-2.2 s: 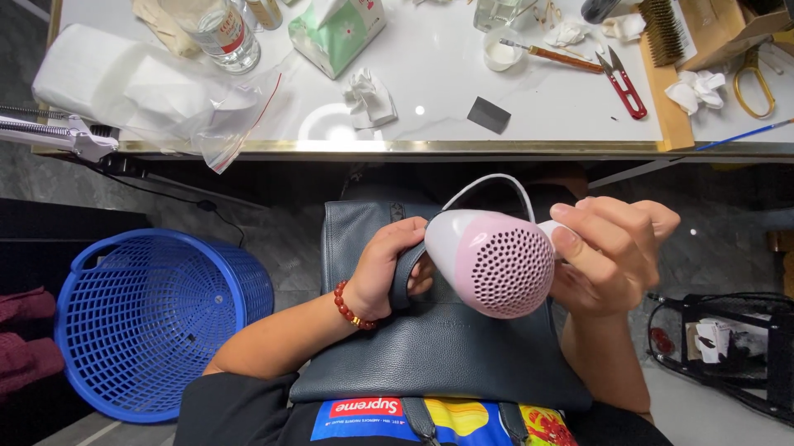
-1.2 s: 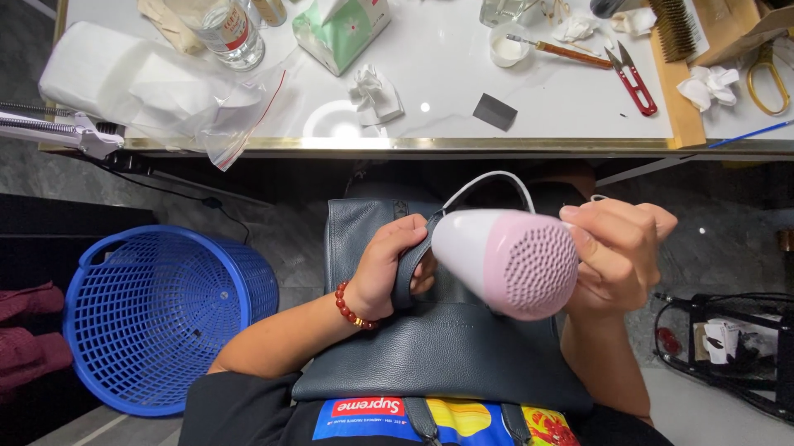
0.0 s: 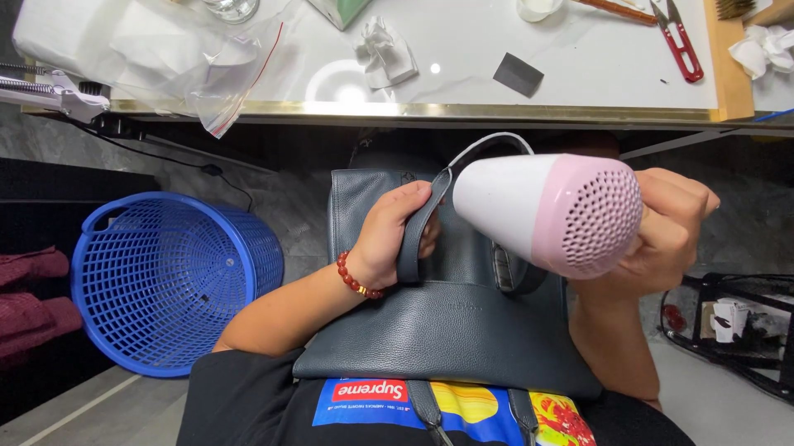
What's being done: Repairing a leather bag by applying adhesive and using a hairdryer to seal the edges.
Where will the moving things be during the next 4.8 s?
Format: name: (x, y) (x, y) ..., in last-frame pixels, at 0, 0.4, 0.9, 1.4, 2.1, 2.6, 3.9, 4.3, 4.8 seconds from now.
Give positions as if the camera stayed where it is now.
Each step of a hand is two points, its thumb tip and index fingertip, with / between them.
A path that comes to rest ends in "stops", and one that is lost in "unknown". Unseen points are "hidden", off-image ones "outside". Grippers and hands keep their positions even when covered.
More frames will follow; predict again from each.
pink and white hair dryer: (548, 213) (535, 220) (540, 206) (564, 228) (577, 309) (561, 324) (523, 219) (544, 182) (517, 194)
left hand: (423, 186)/(438, 203) (421, 183)/(431, 204) (419, 192)/(425, 212) (411, 209)/(423, 213) (418, 252)/(424, 243) (423, 257)/(424, 249) (412, 244)/(390, 241) (412, 252)/(389, 254) (416, 257)/(391, 264)
right hand: (559, 203)/(613, 211) (558, 195)/(606, 203) (572, 187)/(611, 199) (564, 219)/(622, 212) (549, 255)/(624, 265) (545, 253)/(615, 285) (540, 201)/(585, 201) (568, 175)/(612, 182) (535, 182)/(582, 176)

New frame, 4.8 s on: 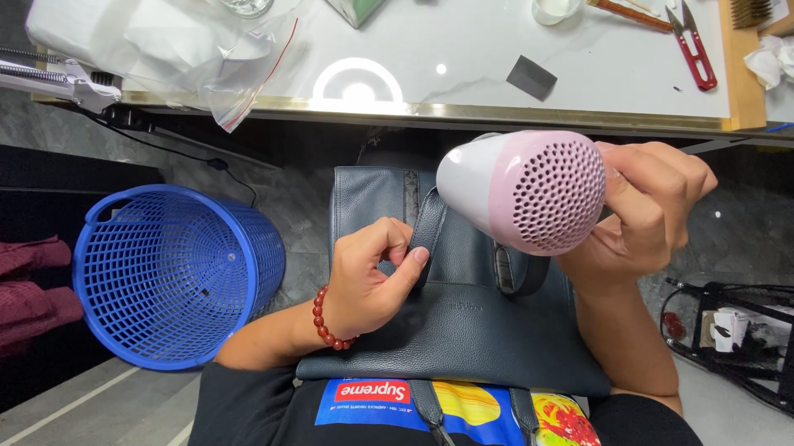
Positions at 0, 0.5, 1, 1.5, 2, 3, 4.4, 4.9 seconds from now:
pink and white hair dryer: (525, 191) (525, 194) (541, 177) (612, 231) (632, 291) (659, 319) (590, 292) (563, 311)
dark blue leather bag: (452, 286) (450, 286) (449, 285) (438, 281) stops
left hand: (421, 252)/(396, 257) (418, 256)/(399, 255) (420, 257)/(401, 254) (428, 272)/(404, 270) (428, 279)/(404, 284) (431, 290)/(405, 296) (427, 277)/(400, 277) (423, 277)/(398, 277)
right hand: (542, 179)/(591, 173) (547, 179)/(595, 174) (556, 172)/(606, 170) (584, 209)/(653, 203) (662, 224)/(731, 231) (662, 269)/(612, 316) (577, 234)/(630, 260) (566, 234)/(618, 268)

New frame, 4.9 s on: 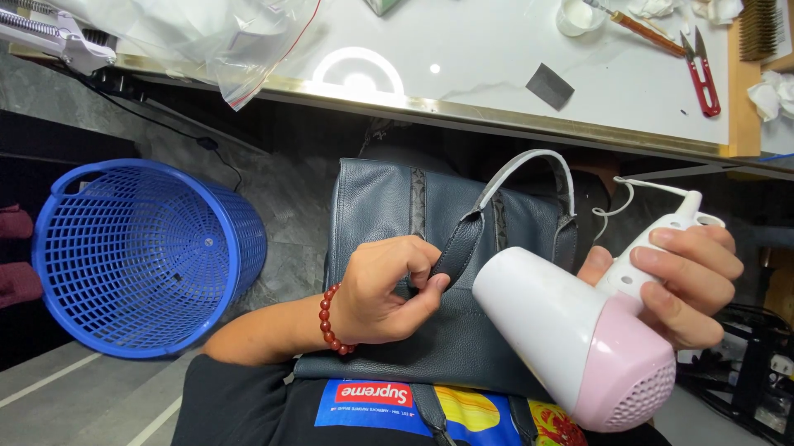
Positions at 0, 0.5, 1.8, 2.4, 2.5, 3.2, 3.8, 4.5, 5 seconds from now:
pink and white hair dryer: (589, 325) (608, 285) (599, 270) (606, 277) (602, 275) (588, 309) (635, 350) (621, 333) (622, 287)
left hand: (443, 281)/(420, 280) (445, 283)/(420, 279) (445, 285)/(423, 280) (427, 267)/(414, 261) (425, 264)/(413, 257) (442, 276)/(423, 261) (459, 285)/(434, 277) (456, 291)/(427, 282) (451, 294)/(424, 269)
right hand: (595, 246)/(653, 286) (602, 233)/(664, 263) (582, 224)/(667, 242) (588, 223)/(668, 242) (588, 229)/(665, 246) (588, 246)/(643, 269) (613, 225)/(668, 282) (604, 224)/(639, 262) (606, 205)/(651, 228)

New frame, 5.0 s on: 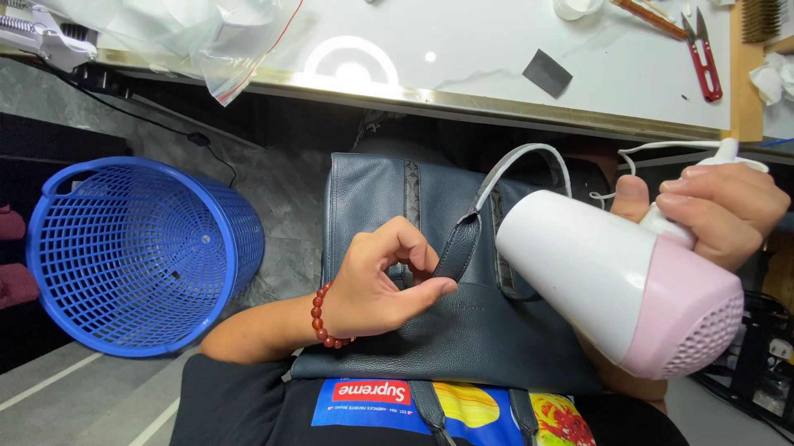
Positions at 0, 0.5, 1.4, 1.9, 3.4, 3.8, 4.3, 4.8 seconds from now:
pink and white hair dryer: (623, 279) (605, 273) (721, 220) (559, 254) (528, 292) (541, 291) (554, 297) (549, 323)
dark blue leather bag: (447, 276) (450, 279) (457, 283) (458, 287) (446, 303) (452, 277) (461, 297) (454, 305)
left hand: (448, 288)/(420, 264) (449, 288)/(423, 262) (409, 246)/(413, 243) (419, 250)/(416, 238) (424, 267)/(416, 267) (394, 231)/(399, 230) (432, 227)/(435, 230) (425, 242)/(435, 237)
right hand: (607, 193)/(653, 217) (598, 190)/(652, 215) (651, 201)/(744, 187) (564, 233)/(593, 215) (540, 270)/(567, 255) (565, 266)/(589, 261) (549, 285)/(598, 266) (558, 282)/(581, 274)

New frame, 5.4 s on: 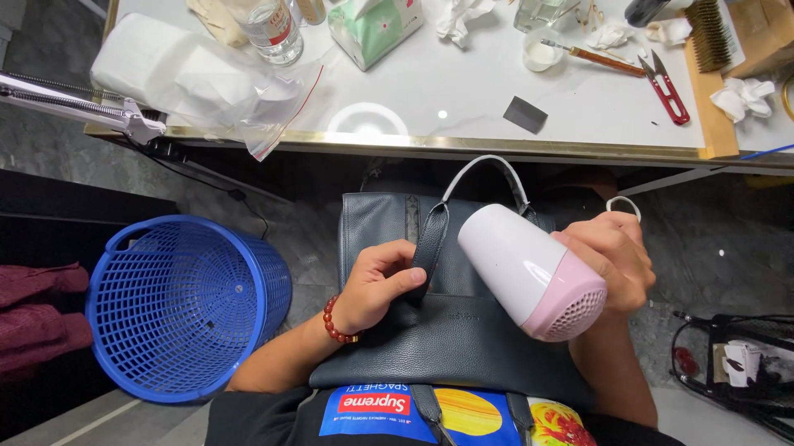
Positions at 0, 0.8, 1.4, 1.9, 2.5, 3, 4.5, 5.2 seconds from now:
pink and white hair dryer: (533, 273) (547, 279) (532, 315) (527, 302) (521, 258) (515, 258) (534, 266) (514, 272)
left hand: (420, 274)/(429, 268) (430, 292)/(426, 285) (431, 295)/(427, 285) (425, 289)/(423, 286) (419, 277)/(427, 261) (418, 272)/(431, 260) (421, 279)/(427, 266) (426, 283)/(425, 277)
right hand: (534, 248)/(552, 239) (553, 237)/(575, 226) (546, 276)/(558, 260) (547, 248)/(566, 248) (518, 263)/(545, 234) (517, 258)/(541, 230) (544, 244)/(558, 234) (523, 242)/(547, 223)

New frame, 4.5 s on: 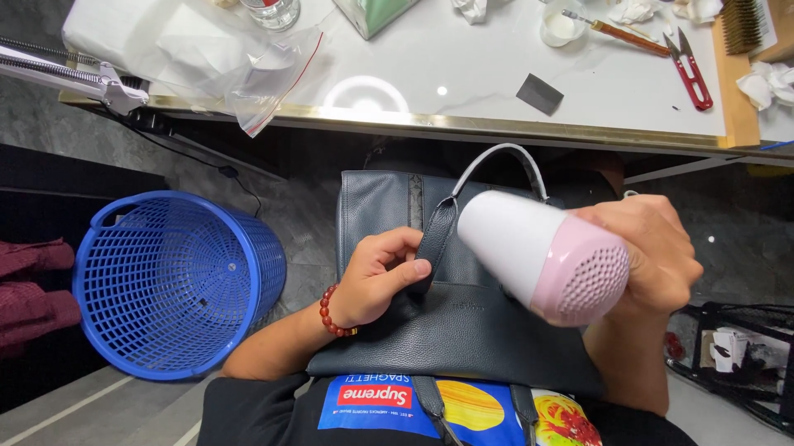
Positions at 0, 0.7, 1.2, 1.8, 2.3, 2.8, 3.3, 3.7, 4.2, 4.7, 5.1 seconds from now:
pink and white hair dryer: (546, 256) (526, 264) (558, 247) (522, 253) (527, 249) (529, 242) (538, 267) (556, 237) (551, 232) (557, 235) (551, 246)
left hand: (424, 267)/(431, 254) (429, 271)/(427, 265) (423, 258)/(439, 255) (419, 242)/(433, 244) (420, 243)/(434, 245) (419, 244)/(435, 247) (420, 244)/(436, 245) (420, 245)/(436, 247) (421, 249)/(436, 251) stops
right hand: (557, 234)/(572, 223) (535, 231)/(564, 211) (564, 224)/(589, 209) (537, 221)/(568, 200) (530, 232)/(567, 208) (531, 238)/(553, 215) (547, 242)/(576, 230) (568, 213)/(593, 206) (556, 217)/(584, 200) (563, 214)/(590, 205) (560, 217)/(591, 215)

